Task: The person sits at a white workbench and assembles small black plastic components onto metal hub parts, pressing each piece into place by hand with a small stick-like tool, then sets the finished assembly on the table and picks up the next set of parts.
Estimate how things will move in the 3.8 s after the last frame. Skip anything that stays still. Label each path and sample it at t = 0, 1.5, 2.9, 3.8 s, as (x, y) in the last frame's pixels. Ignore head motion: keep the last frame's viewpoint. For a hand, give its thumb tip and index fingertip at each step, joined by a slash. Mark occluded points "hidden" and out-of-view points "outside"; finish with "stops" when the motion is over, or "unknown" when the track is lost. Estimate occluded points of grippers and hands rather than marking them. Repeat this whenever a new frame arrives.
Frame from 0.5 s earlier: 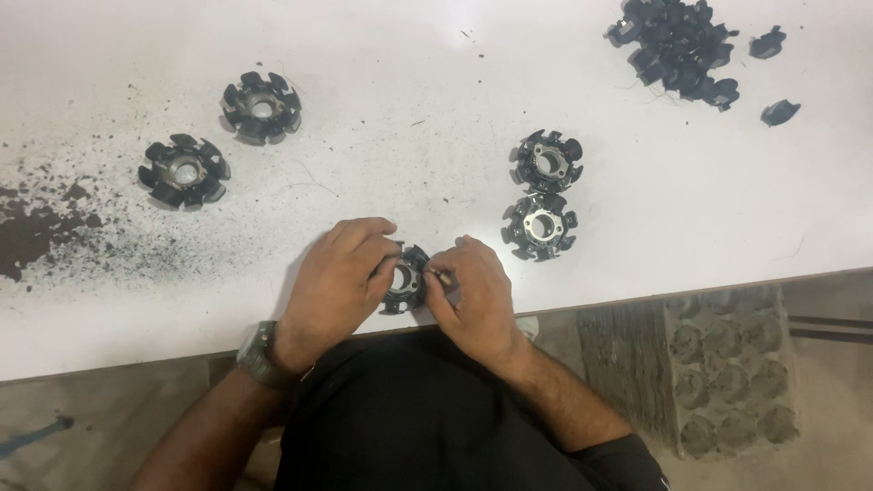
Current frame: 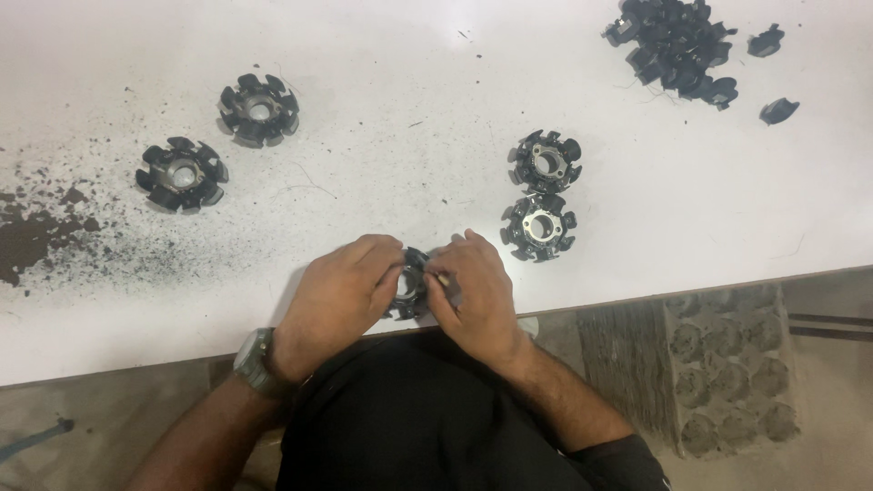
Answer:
metal hub with black plastic pieces: (408, 282) (475, 172) stops
metal hub with black plastic pieces: (258, 109) (254, 113) (415, 283) (417, 283)
small stick-like tool: (442, 278) (485, 267) (456, 294) (452, 294)
left hand: (397, 275)/(399, 258) (295, 155)/(265, 54) (418, 285)/(408, 275) (425, 284)/(419, 276)
right hand: (428, 280)/(431, 268) (478, 258)/(484, 248) (445, 292)/(453, 279) (444, 292)/(448, 277)

